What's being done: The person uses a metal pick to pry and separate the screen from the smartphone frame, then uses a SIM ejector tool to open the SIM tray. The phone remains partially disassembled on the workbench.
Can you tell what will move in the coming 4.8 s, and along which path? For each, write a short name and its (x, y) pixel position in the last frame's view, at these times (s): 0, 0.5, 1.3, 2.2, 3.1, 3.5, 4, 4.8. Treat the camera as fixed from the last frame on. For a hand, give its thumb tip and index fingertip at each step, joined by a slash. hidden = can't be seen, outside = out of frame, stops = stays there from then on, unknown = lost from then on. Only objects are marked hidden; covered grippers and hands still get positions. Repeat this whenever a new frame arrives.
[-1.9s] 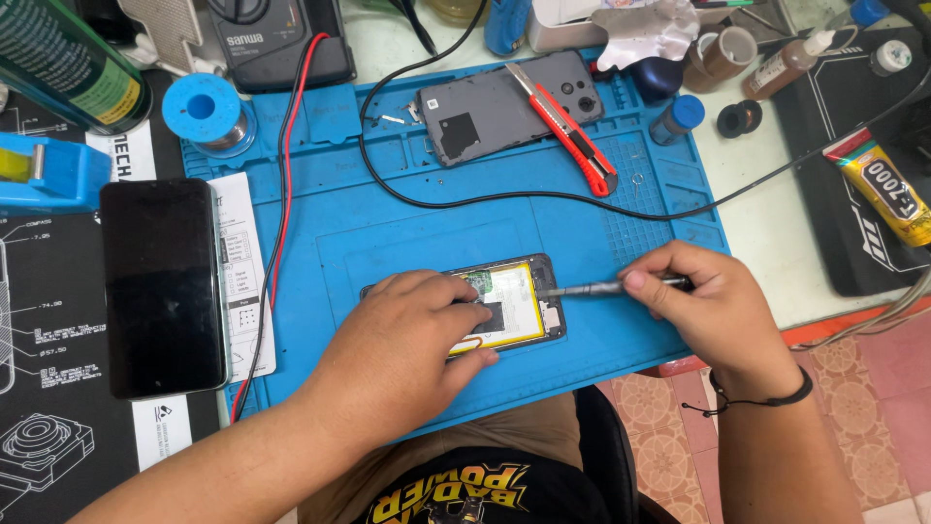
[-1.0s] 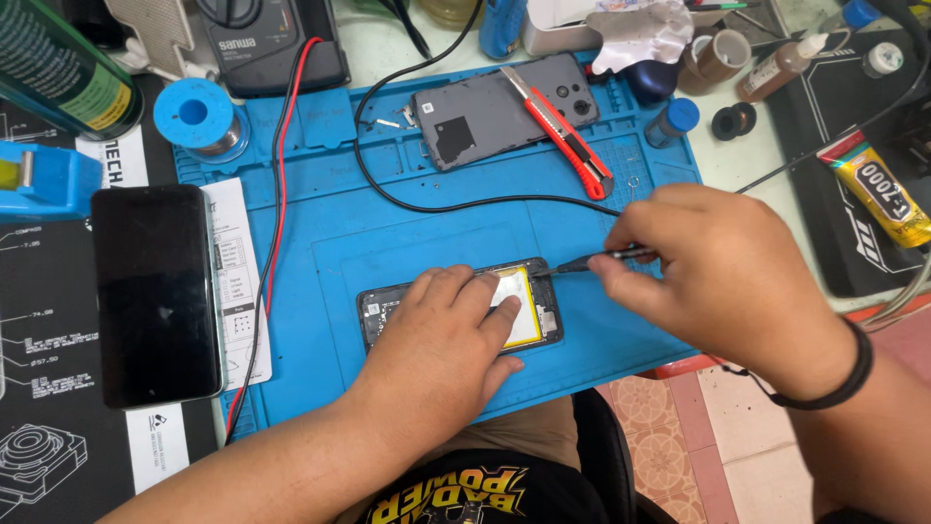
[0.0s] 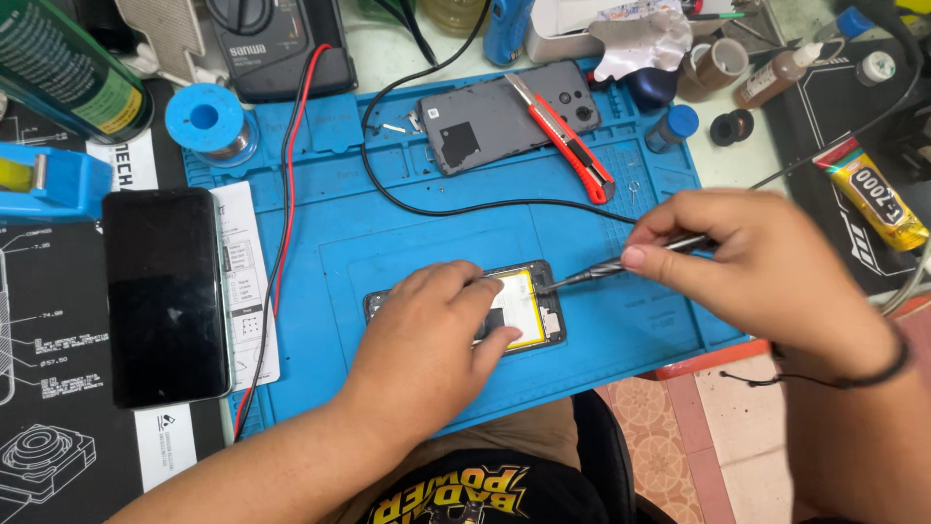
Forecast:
silver precision screwdriver: (626, 263) (599, 259) (595, 261) (594, 263) (598, 280) (600, 271) (602, 269) (814, 273)
left hand: (508, 336)/(492, 294) (501, 344)/(486, 308) (499, 346)/(487, 312) (506, 310)/(504, 289) (535, 294)/(532, 286) (424, 192)/(411, 190) (416, 181)/(408, 174) (426, 426)/(369, 360)
right hand: (637, 266)/(640, 250) (620, 250)/(615, 249) (608, 253)/(606, 254) (603, 255)/(611, 265) (606, 255)/(609, 272) (615, 252)/(615, 267) (620, 247)/(618, 265) (834, 297)/(833, 291)

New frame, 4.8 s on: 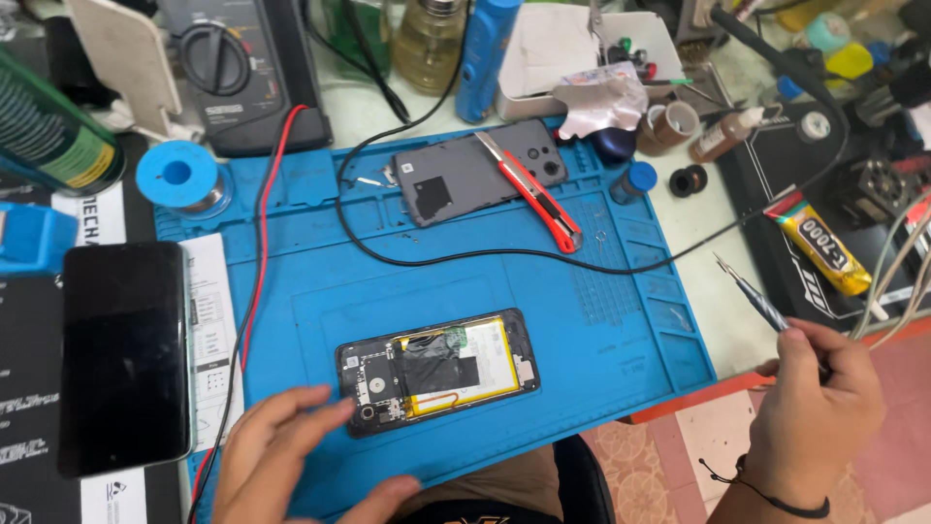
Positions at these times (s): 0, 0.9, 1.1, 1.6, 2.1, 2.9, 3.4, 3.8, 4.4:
silver precision screwdriver: (771, 316) (721, 296) (708, 291) stops
left hand: (398, 481)/(339, 412) (424, 436)/(323, 346) (424, 433)/(322, 347) (416, 431)/(292, 347) (399, 431)/(281, 351) (395, 429)/(294, 355) (410, 436)/(303, 356) stops
right hand: (791, 339)/(790, 332) (612, 303)/(626, 266) (565, 345)/(576, 281) (534, 368)/(542, 307) (535, 362)/(543, 315) (532, 368)/(544, 320) (530, 369)/(544, 319) (517, 393)/(535, 321) (522, 375)/(539, 318)

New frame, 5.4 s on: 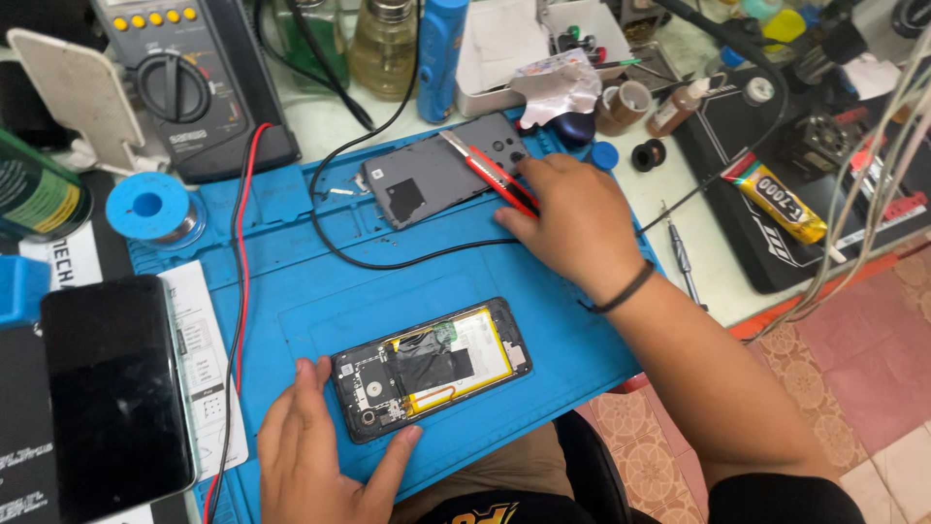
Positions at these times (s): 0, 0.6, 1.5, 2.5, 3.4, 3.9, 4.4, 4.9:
silver precision screwdriver: (682, 258) (682, 258) (682, 258) (777, 272) (407, 318) (400, 325) hidden hidden
red utility knife: (496, 178) (599, 193) (593, 212) stops
left hand: (405, 432)/(299, 363) (414, 430)/(309, 362) (404, 438)/(303, 369) (427, 435)/(324, 364) (438, 423)/(335, 348) (438, 420)/(337, 347) (433, 427)/(330, 356) (431, 431)/(324, 360)
right hand: (502, 217)/(519, 176) (606, 217)/(607, 184) (835, 203)/(852, 192) (800, 298)/(804, 288) (436, 327)/(437, 304) (436, 326)/(447, 308) (397, 366)/(432, 314) (423, 361)/(448, 323)

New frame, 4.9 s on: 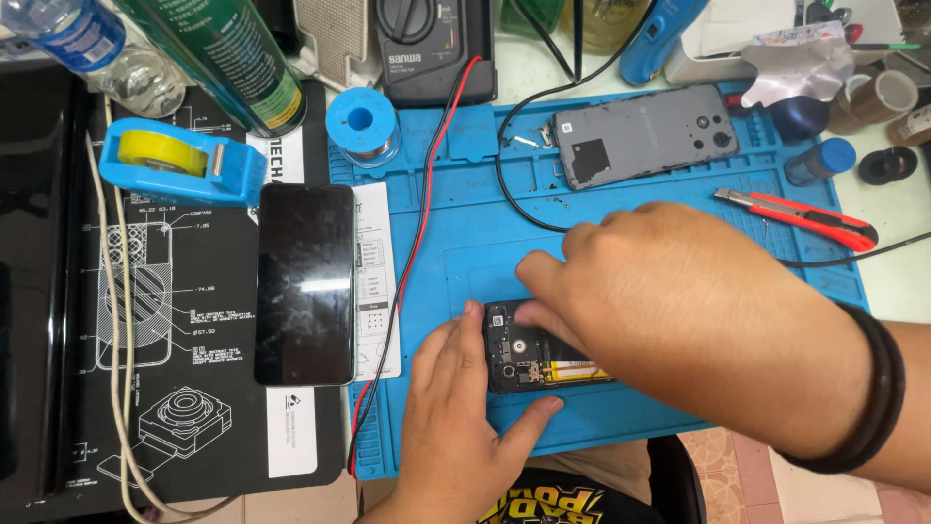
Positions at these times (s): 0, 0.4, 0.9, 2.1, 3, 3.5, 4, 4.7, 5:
silver precision screwdriver: hidden hidden hidden (691, 278) (564, 281) hidden hidden hidden (576, 308)
left hand: (554, 404)/(468, 306) (552, 403)/(468, 304) (554, 405)/(468, 304) (552, 221)/(551, 208) (552, 392)/(459, 291) (547, 398)/(449, 294) (540, 400)/(439, 301) (516, 393)/(448, 311) (511, 403)/(446, 288)
right hand: (572, 333)/(604, 302) (598, 326)/(529, 293) (586, 315)/(539, 286) (705, 287)/(713, 272) (567, 289)/(580, 272) (544, 305)/(524, 282) (540, 327)/(519, 269) (567, 326)/(558, 310) (588, 325)/(599, 299)

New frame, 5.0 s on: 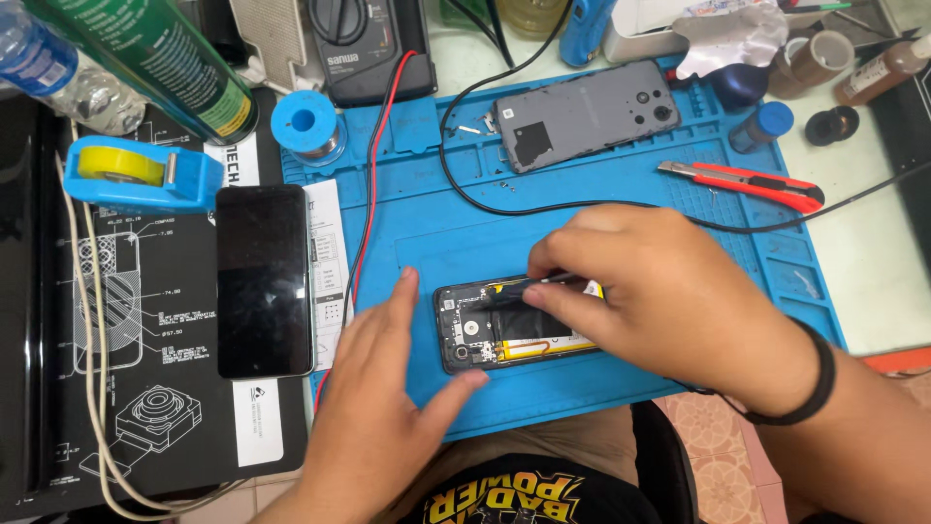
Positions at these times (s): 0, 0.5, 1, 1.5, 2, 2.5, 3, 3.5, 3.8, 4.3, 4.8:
silver precision screwdriver: (531, 288) (474, 276) hidden hidden hidden hidden hidden hidden hidden hidden hidden
left hand: (475, 385)/(402, 277) (506, 373)/(401, 291) (509, 374)/(403, 291) (511, 373)/(408, 291) (511, 373)/(410, 291) (512, 373)/(410, 290) (510, 375)/(409, 292) (516, 374)/(428, 303) (512, 374)/(421, 297) (511, 374)/(413, 292) (510, 372)/(406, 290)
right hand: (530, 301)/(539, 275) (480, 279)/(496, 259) (474, 293)/(491, 275) (475, 296)/(419, 269) (479, 292)/(458, 274) (475, 306)/(488, 286) (487, 312)/(490, 291) (489, 340)/(436, 296) (465, 342)/(397, 300) (465, 328)/(432, 284) (495, 322)/(474, 294)

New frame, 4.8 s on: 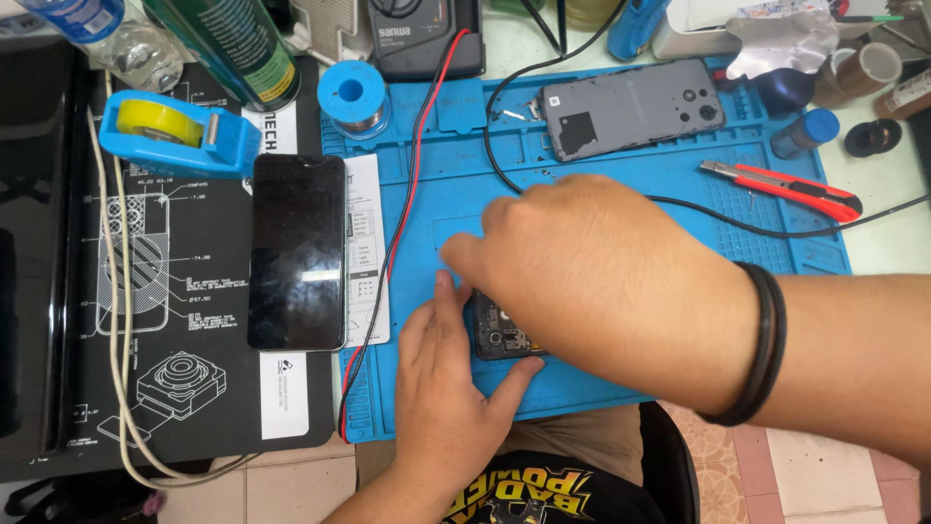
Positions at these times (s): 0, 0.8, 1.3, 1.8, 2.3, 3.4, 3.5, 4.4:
silver precision screwdriver: hidden (543, 302) hidden hidden hidden (583, 288) (583, 288) hidden
left hand: (535, 363)/(438, 273) (531, 361)/(437, 275) (531, 359)/(472, 278) (519, 366)/(475, 301) (524, 363)/(433, 276) (535, 365)/(447, 275) stops
right hand: (531, 311)/(511, 281) (552, 323)/(555, 292) (535, 330)/(544, 305) (540, 347)/(475, 293) (547, 356)/(480, 320) (595, 303)/(613, 279) (593, 301)/(612, 279) (597, 325)/(549, 294)

